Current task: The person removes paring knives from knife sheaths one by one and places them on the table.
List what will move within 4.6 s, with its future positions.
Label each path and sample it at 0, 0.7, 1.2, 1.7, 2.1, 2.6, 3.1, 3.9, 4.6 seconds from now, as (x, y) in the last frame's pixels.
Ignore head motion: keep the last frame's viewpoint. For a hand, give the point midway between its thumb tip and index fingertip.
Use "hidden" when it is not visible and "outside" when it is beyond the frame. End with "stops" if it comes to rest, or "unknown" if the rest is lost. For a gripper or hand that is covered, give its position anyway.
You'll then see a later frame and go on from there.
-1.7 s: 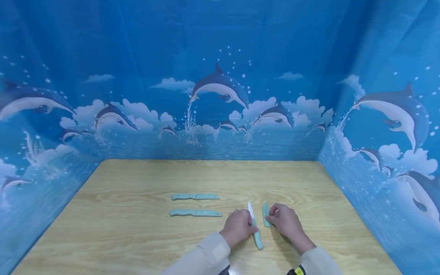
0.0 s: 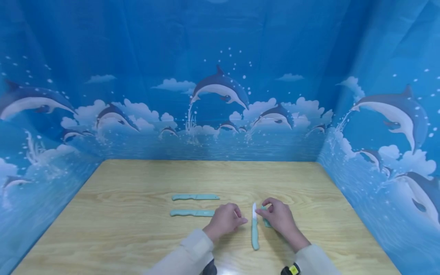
left hand: (243, 222) (229, 208) (214, 204) (201, 206) (195, 208) (193, 211) (192, 212) stops
right hand: (259, 209) (251, 207) (246, 209) (242, 210) (238, 210) (233, 211) (224, 212) (216, 212) (214, 214)

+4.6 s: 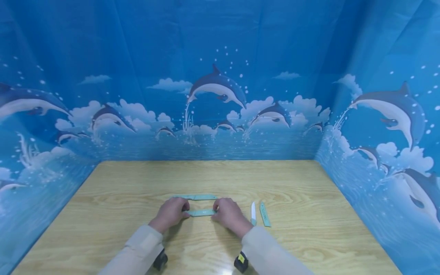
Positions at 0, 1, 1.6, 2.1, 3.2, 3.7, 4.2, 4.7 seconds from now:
mint green paring knife: (186, 214) (186, 214) (186, 214) (187, 214) (194, 212) (196, 212) stops
mint green knife sheath: (204, 213) (204, 214) (204, 214) (205, 215) (210, 208) (212, 205) (213, 202) (214, 201)
left hand: (188, 214) (189, 215) (189, 216) (191, 217) (196, 214) stops
right hand: (212, 215) (214, 215) (214, 215) (214, 216) (218, 205) (219, 200) (220, 198) (220, 196)

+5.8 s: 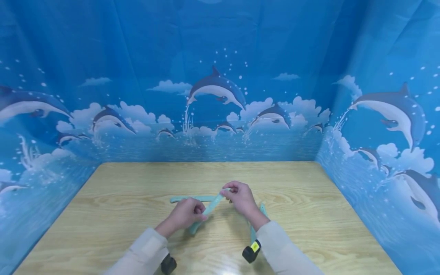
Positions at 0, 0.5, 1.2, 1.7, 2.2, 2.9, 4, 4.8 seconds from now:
mint green paring knife: (203, 215) (209, 217) (210, 217) (212, 215) (215, 215) stops
mint green knife sheath: (217, 201) (220, 196) (220, 194) (220, 191) (221, 190) (221, 188) (218, 187) (216, 187)
left hand: (205, 218) (210, 219) (212, 217) (213, 214) (218, 218) stops

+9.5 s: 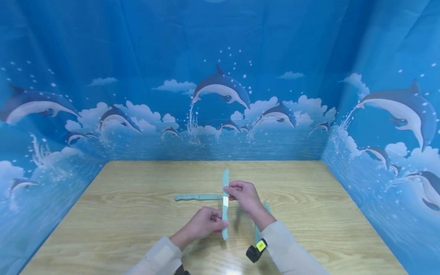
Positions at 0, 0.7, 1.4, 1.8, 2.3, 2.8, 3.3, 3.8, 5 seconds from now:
mint green knife sheath: (226, 183) (226, 181) (228, 181) (229, 181) (230, 181) (232, 179) (236, 178) (236, 180) (237, 197)
left hand: (227, 226) (227, 227) (228, 229) (228, 231) (229, 231) (229, 233) stops
right hand: (225, 186) (226, 185) (227, 185) (228, 186) (228, 185) (231, 183) (234, 181) (235, 185) (237, 203)

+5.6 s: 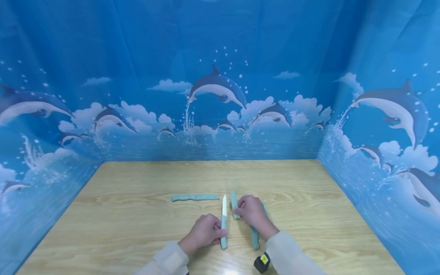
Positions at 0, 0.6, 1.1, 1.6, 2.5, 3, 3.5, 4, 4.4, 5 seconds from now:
mint green knife sheath: (235, 205) (236, 210) (236, 214) (236, 214) (236, 215) (236, 215) (236, 209) (236, 209) hidden hidden
left hand: (225, 236) (224, 237) (224, 240) (224, 240) (225, 241) (225, 241) (226, 241) (226, 240) (224, 239) (215, 230)
right hand: (235, 210) (235, 210) (237, 218) (236, 219) (235, 220) (234, 221) (236, 221) (235, 220) (231, 215) (222, 211)

